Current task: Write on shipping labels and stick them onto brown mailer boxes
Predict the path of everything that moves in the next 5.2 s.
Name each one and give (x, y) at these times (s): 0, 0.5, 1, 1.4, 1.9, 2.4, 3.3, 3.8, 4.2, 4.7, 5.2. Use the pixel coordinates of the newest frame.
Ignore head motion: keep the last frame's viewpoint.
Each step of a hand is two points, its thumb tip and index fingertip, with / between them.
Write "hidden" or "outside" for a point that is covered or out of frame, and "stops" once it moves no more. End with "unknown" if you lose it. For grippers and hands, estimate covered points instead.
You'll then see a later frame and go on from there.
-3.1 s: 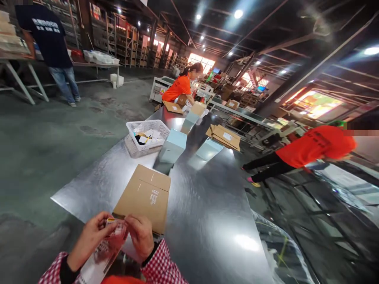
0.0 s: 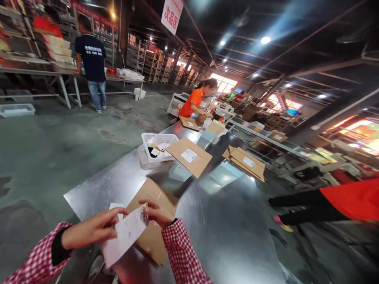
flat brown mailer box: (152, 221) (152, 221) (152, 221) (152, 221) (152, 221) (152, 221) (152, 221) (148, 217) (181, 166) (190, 158) (190, 158)
strip of white shipping labels: (123, 235) (104, 217) (87, 201) (91, 219) (110, 243) (118, 257) (118, 264) (125, 248) (118, 231) (113, 217) (115, 228)
white shipping label: hidden hidden hidden (94, 232) (115, 234) (130, 242) (151, 217) (150, 217) (184, 167) (190, 157) (190, 157)

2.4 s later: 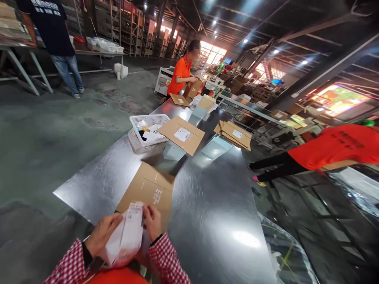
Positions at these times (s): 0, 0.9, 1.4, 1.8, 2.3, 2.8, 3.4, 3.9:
flat brown mailer box: (147, 196) (147, 196) (148, 198) (175, 146) (184, 136) stops
strip of white shipping labels: (123, 239) (126, 241) (130, 227) (120, 217) (110, 208) (115, 216) (115, 226) (119, 222)
white shipping label: (133, 222) (151, 197) (150, 197) (179, 146) (184, 135) stops
left hand: (123, 216)/(122, 228) (121, 227)/(122, 232) (125, 214)/(127, 215) (108, 203)/(112, 202) (106, 191)/(109, 199) (106, 187)/(110, 184) (118, 211)/(119, 204) (118, 213)/(118, 222)
right hand: (147, 204)/(143, 208) (144, 197)/(147, 187) (166, 207)/(169, 203) (197, 162)/(199, 156) (142, 202)/(139, 185) (113, 225)/(112, 214) (121, 216)/(127, 202) (154, 194)/(153, 196)

